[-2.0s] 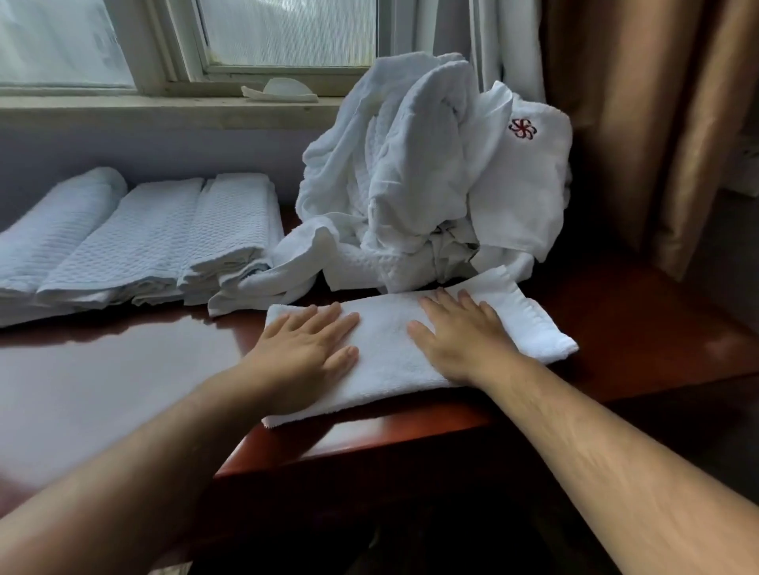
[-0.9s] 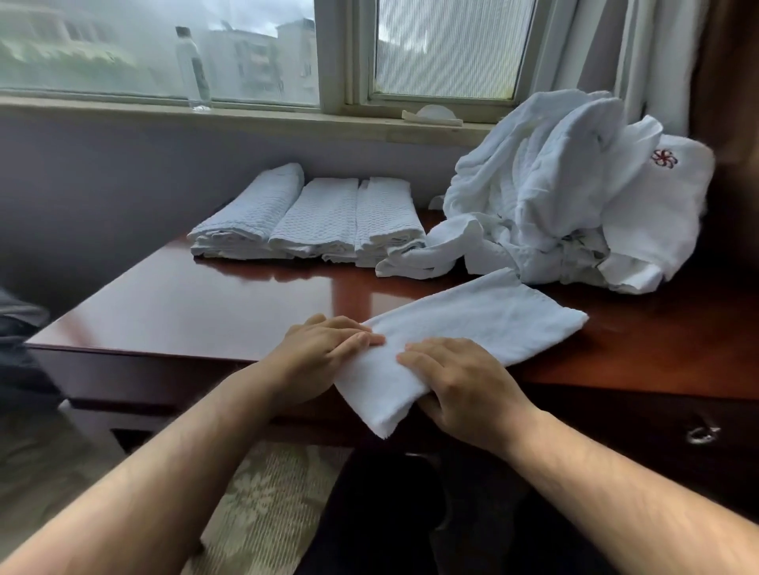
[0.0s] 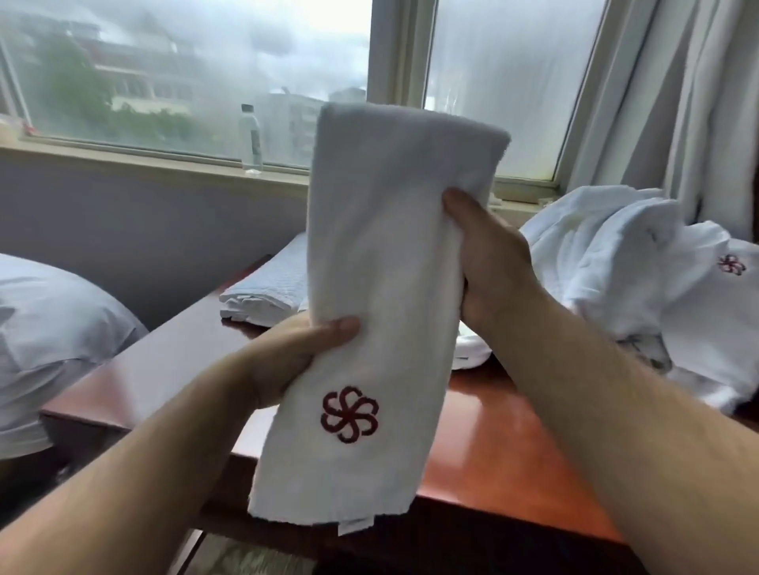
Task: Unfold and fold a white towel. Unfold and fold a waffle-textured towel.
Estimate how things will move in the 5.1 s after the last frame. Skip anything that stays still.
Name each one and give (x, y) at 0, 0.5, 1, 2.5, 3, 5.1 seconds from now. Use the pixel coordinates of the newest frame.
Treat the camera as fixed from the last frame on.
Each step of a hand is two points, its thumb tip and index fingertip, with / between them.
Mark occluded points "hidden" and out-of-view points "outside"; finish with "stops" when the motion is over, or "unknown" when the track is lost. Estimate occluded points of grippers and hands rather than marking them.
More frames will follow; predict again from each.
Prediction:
white hand towel with red flower logo: (379, 314) (334, 352) (306, 273) (272, 260) stops
white waffle-textured towel: (629, 279) (629, 279) (629, 279) (629, 279) (629, 279) (575, 330)
left hand: (363, 333)/(381, 332) (307, 299)/(316, 308) (277, 252)/(284, 256) (539, 299)/(539, 291) (640, 269)/(632, 255) (538, 286)/(540, 304)
right hand: (442, 197)/(428, 202) (343, 240)/(339, 249) (333, 194)/(328, 201) (575, 278)/(570, 273) (701, 297)/(700, 299) (629, 291)/(604, 299)

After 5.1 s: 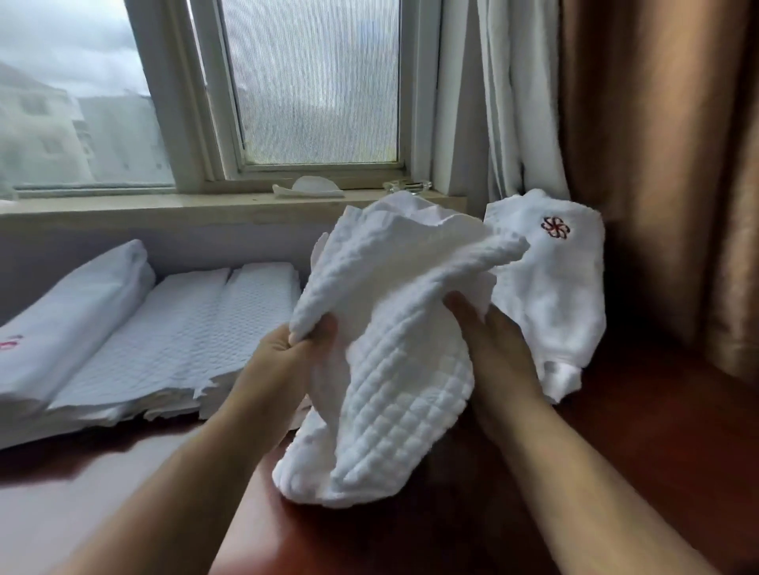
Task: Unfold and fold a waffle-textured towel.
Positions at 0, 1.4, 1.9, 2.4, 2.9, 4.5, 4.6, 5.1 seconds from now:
white waffle-textured towel: (391, 362) (427, 437) (404, 367) (392, 419) (370, 363) (197, 445) (212, 470) (236, 492)
left hand: (341, 311)/(354, 330) (369, 391)/(371, 403) (408, 370)/(389, 375) (348, 437)/(353, 432) (244, 225)/(265, 223) (31, 273)/(28, 335) (34, 299)/(37, 346) (89, 411)/(82, 350)
right hand: (444, 293)/(424, 306) (467, 372)/(482, 381) (429, 321)/(435, 327) (405, 389)/(406, 412) (542, 285)/(548, 297) (269, 370)/(313, 291) (263, 402)/(286, 325) (288, 483)/(267, 449)

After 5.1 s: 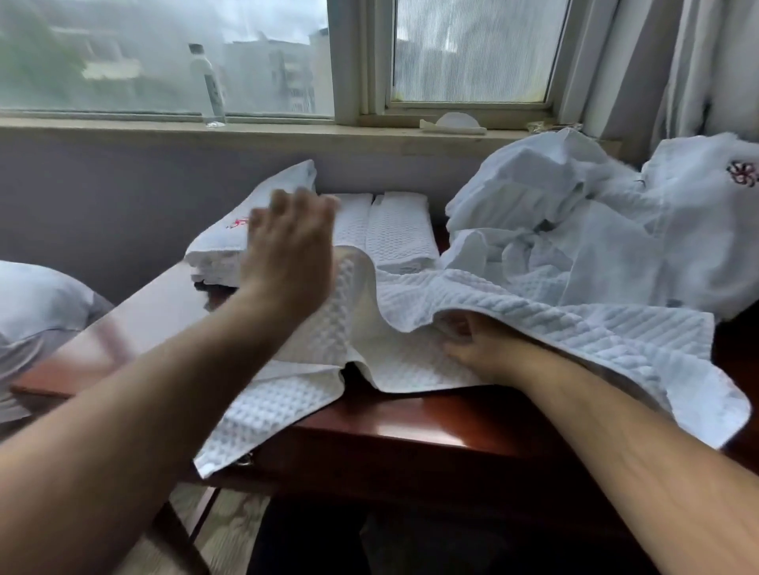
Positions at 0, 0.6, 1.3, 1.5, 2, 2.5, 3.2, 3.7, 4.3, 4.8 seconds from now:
white waffle-textured towel: (409, 332) (425, 327) (429, 355) (433, 362) (460, 392) (430, 391) (411, 381) (415, 385) (402, 398) (423, 401)
left hand: (330, 254)/(329, 213) (454, 392)/(453, 344) (512, 372)/(519, 331) (526, 374)/(525, 323) (525, 371)/(503, 320) (399, 317)/(400, 316) (295, 302)/(288, 306) (290, 354)/(294, 319) (299, 337)/(301, 312) (407, 344)/(412, 319)
right hand: (438, 342)/(423, 317) (531, 305)/(527, 290) (580, 321)/(579, 282) (583, 333)/(574, 311) (587, 321)/(618, 295) (457, 328)/(465, 312) (378, 328)/(380, 335) (315, 401)/(321, 393) (330, 371)/(335, 338) (454, 329)/(456, 333)

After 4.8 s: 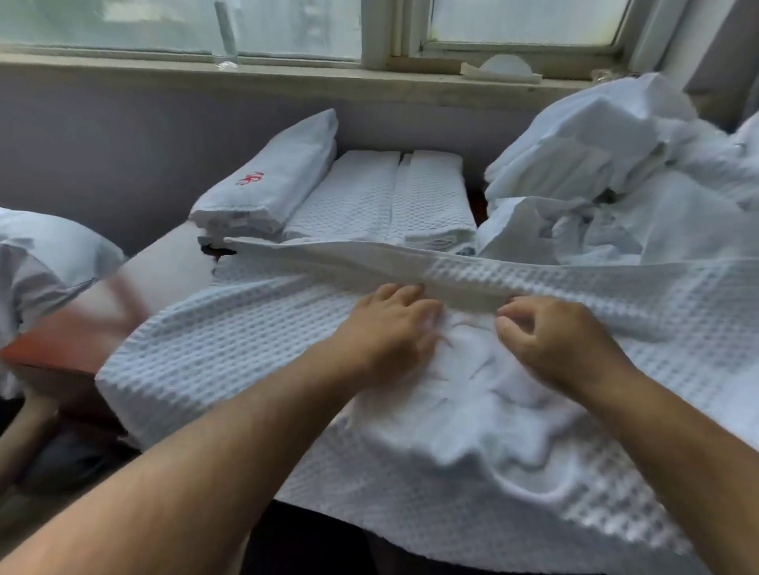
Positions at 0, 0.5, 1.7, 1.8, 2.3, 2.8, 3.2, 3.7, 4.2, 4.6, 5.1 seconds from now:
white waffle-textured towel: (451, 397) (494, 393) (547, 405) (538, 396) (526, 398) (529, 403) (527, 411) (526, 412) (534, 423) (535, 431) (539, 436)
left hand: (436, 331)/(442, 302) (620, 342)/(603, 296) (716, 376)/(684, 298) (709, 375)/(688, 294) (620, 329)/(636, 275) (605, 314)/(628, 294) (595, 354)/(599, 318) (621, 373)/(612, 351) (635, 390)/(622, 368) (642, 418)/(646, 403) (671, 432)/(662, 411)
right hand: (494, 318)/(494, 322) (693, 318)/(684, 316) outside outside outside/(747, 304) outside outside outside outside outside (709, 368)/(717, 345)

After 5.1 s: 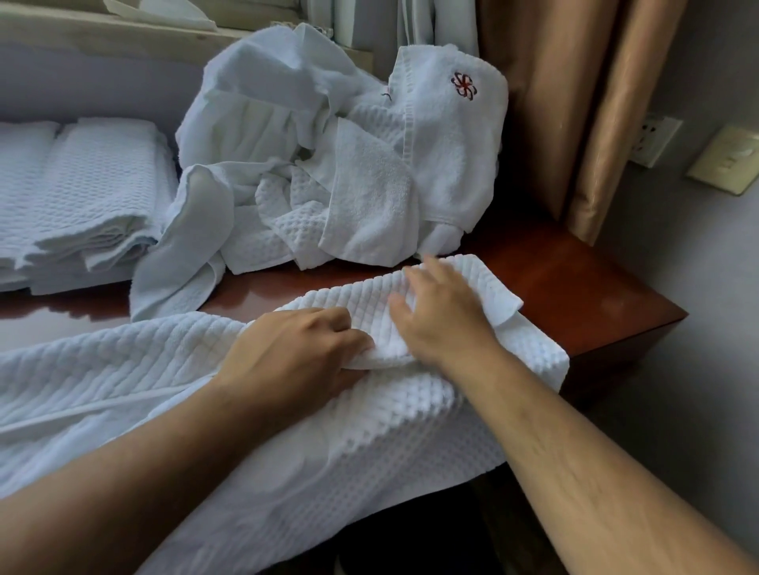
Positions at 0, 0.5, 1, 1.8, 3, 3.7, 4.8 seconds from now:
white waffle-textured towel: (273, 421) (229, 439) (214, 430) (142, 443) (97, 484) (139, 473) (200, 449)
left hand: (369, 365)/(364, 348) (229, 375)/(207, 318) (163, 312)/(187, 282) outside outside (50, 445)/(81, 378) (273, 341)/(284, 334)
right hand: (397, 294)/(405, 271) (376, 298)/(396, 270) (280, 299)/(288, 265) (88, 343)/(83, 277) outside (188, 394)/(142, 330) (429, 340)/(400, 287)

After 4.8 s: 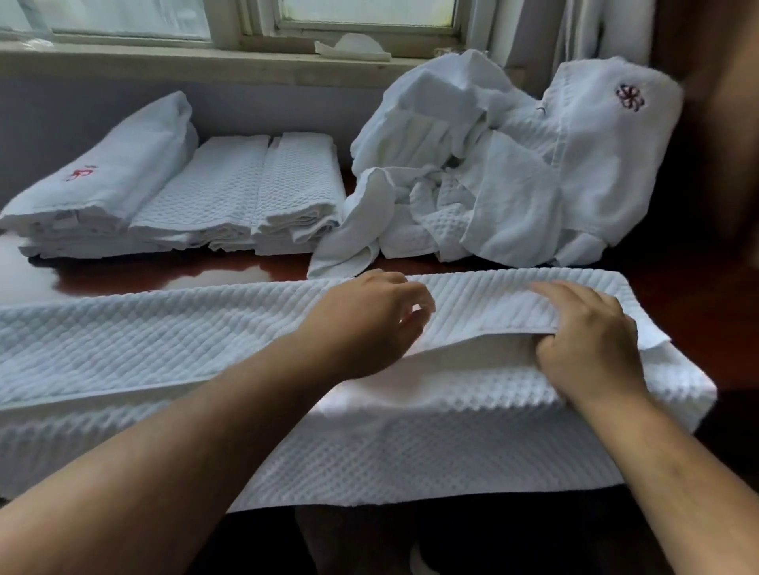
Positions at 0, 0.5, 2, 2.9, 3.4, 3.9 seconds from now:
white waffle-textured towel: (356, 385) (385, 379) (293, 399) (281, 388) (340, 383) (352, 362)
left hand: (430, 308)/(433, 307) (526, 365)/(524, 328) (161, 390)/(171, 347) (111, 320)/(56, 298) (267, 308)/(206, 283) (325, 280)/(242, 262)
right hand: (561, 340)/(537, 286) (653, 307)/(672, 270) (288, 341)/(302, 303) (237, 329)/(279, 283) (394, 303)/(455, 292) (419, 279)/(487, 262)

